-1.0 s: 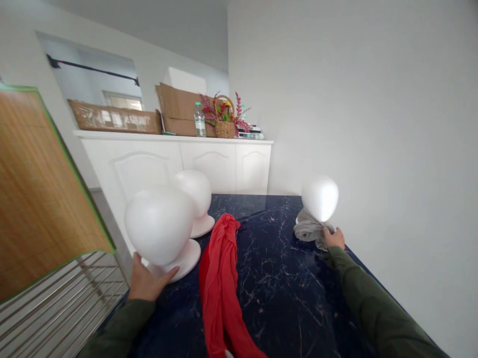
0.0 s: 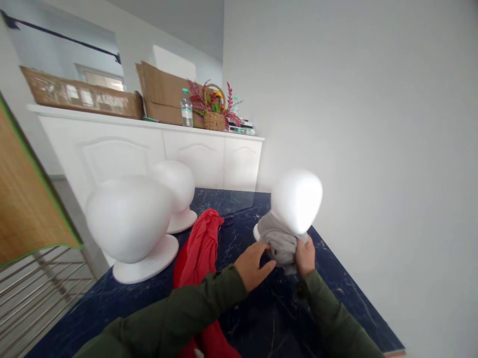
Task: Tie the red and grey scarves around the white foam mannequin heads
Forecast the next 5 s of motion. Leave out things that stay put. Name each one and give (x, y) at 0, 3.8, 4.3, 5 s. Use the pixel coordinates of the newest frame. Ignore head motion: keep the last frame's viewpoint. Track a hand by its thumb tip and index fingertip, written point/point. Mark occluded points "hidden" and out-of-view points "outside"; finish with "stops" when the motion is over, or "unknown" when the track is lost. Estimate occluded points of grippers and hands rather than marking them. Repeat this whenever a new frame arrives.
white foam mannequin head: (295, 207) hidden (39, 303) (39, 303)
grey scarf: (281, 246) (216, 256) stops
right hand: (299, 236)/(296, 234) (203, 333)/(186, 300) outside/(205, 328) (252, 258)/(249, 258)

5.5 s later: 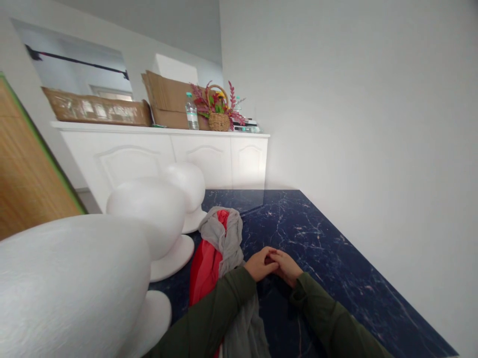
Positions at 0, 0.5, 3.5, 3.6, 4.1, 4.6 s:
white foam mannequin head: (73, 290) (73, 290) (276, 208) (283, 215) (283, 221) (283, 221)
grey scarf: (232, 254) (232, 254) (232, 254) (232, 254) (232, 254) (227, 239)
left hand: (277, 266)/(277, 253) (277, 265)/(278, 253) (250, 222)/(254, 206) (264, 224)/(266, 211) (234, 232)/(238, 227) (219, 248)/(224, 244)
right hand: (268, 254)/(265, 254) (268, 255)/(265, 255) (269, 247)/(273, 227) (279, 246)/(283, 231) (284, 269)/(287, 258) (232, 254)/(232, 252)

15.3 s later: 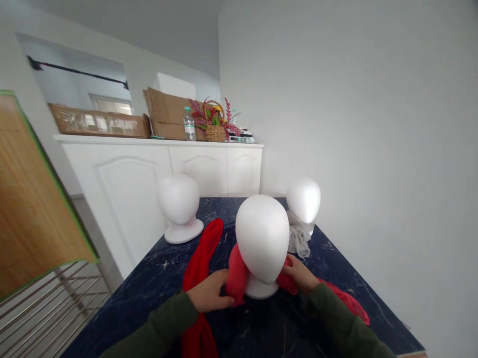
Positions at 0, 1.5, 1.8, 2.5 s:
coral red scarf: hidden (247, 292) (245, 291) (249, 280)

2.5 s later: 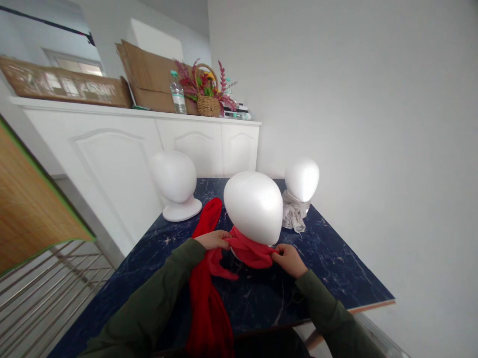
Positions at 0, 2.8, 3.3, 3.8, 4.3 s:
white foam mannequin head: (176, 183) (175, 179) (243, 224) (238, 244) (238, 244)
coral red scarf: (249, 252) (312, 233) stops
deep red scarf: (205, 290) (250, 251) (262, 263) (288, 289) (259, 304)
left hand: (227, 250)/(231, 249) (190, 199)/(169, 196) (243, 254)/(239, 236) (236, 293)/(201, 260) (217, 303)/(223, 301)
right hand: (273, 253)/(277, 260) (251, 227)/(251, 235) unknown

